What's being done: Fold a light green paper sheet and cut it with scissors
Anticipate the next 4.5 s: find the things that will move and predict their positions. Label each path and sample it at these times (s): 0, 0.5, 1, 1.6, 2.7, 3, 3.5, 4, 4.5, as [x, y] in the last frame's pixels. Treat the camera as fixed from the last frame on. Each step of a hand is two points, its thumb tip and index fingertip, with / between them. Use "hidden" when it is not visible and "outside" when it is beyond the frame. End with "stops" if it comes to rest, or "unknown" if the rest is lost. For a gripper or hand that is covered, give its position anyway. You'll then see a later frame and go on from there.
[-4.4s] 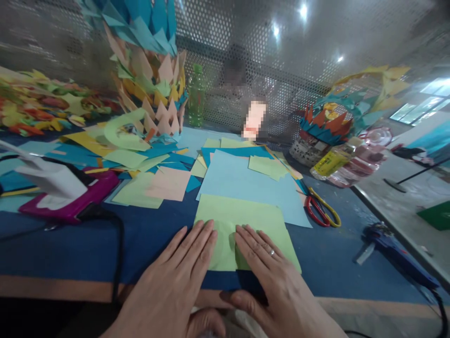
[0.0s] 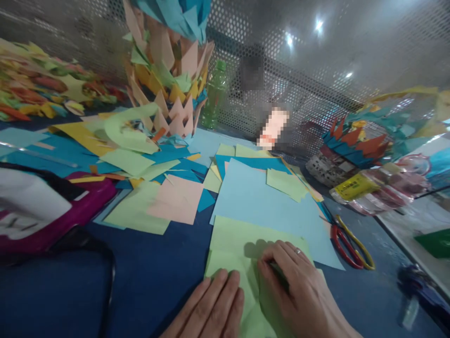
small light green paper piece: [243, 299] [240, 297] [244, 291] [248, 286] [247, 285] [246, 283] stops
right hand: [264, 261]/[266, 272] [262, 259]/[265, 272] [261, 259]/[264, 270] [262, 257]/[263, 265] stops

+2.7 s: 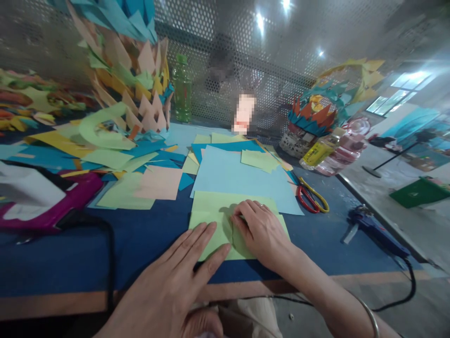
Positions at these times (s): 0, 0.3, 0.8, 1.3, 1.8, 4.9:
small light green paper piece: [222, 235] [222, 234] [221, 234] [221, 235] [222, 234] [208, 229]
left hand: [224, 307]/[229, 247] [219, 304]/[227, 248] [216, 295]/[227, 247] [217, 306]/[227, 249] [214, 305]/[226, 248] [194, 284]/[219, 247]
right hand: [235, 215]/[236, 220] [235, 215]/[236, 220] [235, 214]/[236, 220] [235, 215]/[236, 222] [235, 215]/[236, 221] [213, 266]/[216, 217]

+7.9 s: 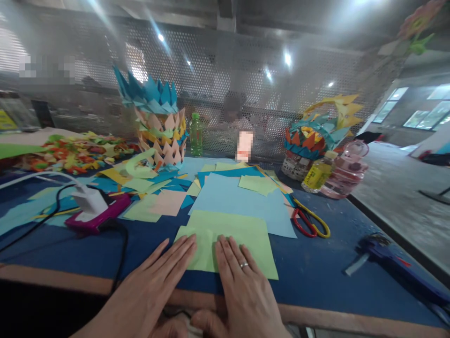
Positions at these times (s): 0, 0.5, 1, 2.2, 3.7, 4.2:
large light green paper sheet: [229, 240] [229, 240] [229, 240] [223, 244] [224, 220] [233, 249]
small light green paper piece: [198, 249] [193, 248] [206, 284] [251, 182] stops
left hand: [190, 336]/[198, 251] [189, 307]/[195, 250] [169, 285]/[206, 282] [211, 236]/[221, 208] [213, 217]/[215, 209] [174, 250]/[201, 245]
right hand: [195, 314]/[215, 244] [242, 311]/[271, 251] [287, 296]/[295, 259] [285, 194]/[283, 193] [251, 198]/[250, 185] [274, 251]/[266, 249]

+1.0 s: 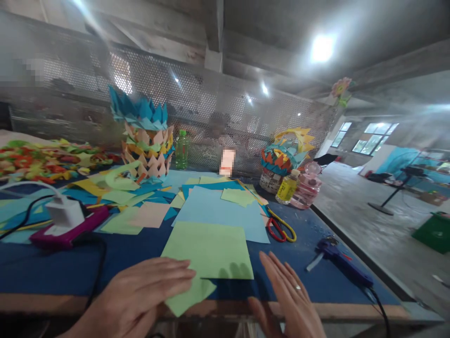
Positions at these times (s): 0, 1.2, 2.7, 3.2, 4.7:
large light green paper sheet: [210, 249] [205, 256] [207, 229] [215, 256] [204, 267]
small light green paper piece: [188, 292] [234, 195] stops
left hand: [154, 292]/[191, 285] [195, 247]/[205, 220] [198, 227]/[200, 221] [160, 259]/[186, 254] [180, 300]/[205, 271]
right hand: [261, 294]/[265, 257] [261, 206]/[260, 206] [232, 209]/[232, 198] [251, 255]/[244, 252] [233, 269]/[238, 274]

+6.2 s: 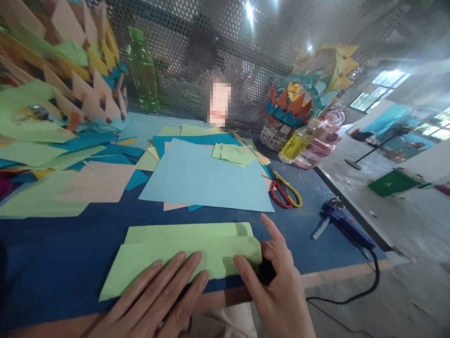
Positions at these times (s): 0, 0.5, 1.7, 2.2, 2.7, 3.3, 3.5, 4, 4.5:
right hand: [242, 255]/[264, 217] [242, 251]/[257, 214] [248, 255]/[260, 215] [262, 262]/[272, 227] [251, 267]/[257, 220] [239, 265]/[236, 242] [238, 255]/[242, 272] [240, 251]/[245, 266] [245, 255]/[249, 255]

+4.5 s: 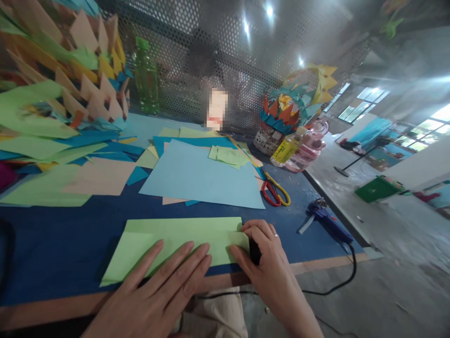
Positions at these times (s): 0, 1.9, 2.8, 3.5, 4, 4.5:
left hand: outside/[210, 271] [193, 315]/[205, 261] unknown
right hand: [237, 247]/[241, 246] [192, 294]/[194, 253] [213, 288]/[227, 235] [210, 285]/[227, 238] [211, 283]/[226, 239] [213, 281]/[225, 239]

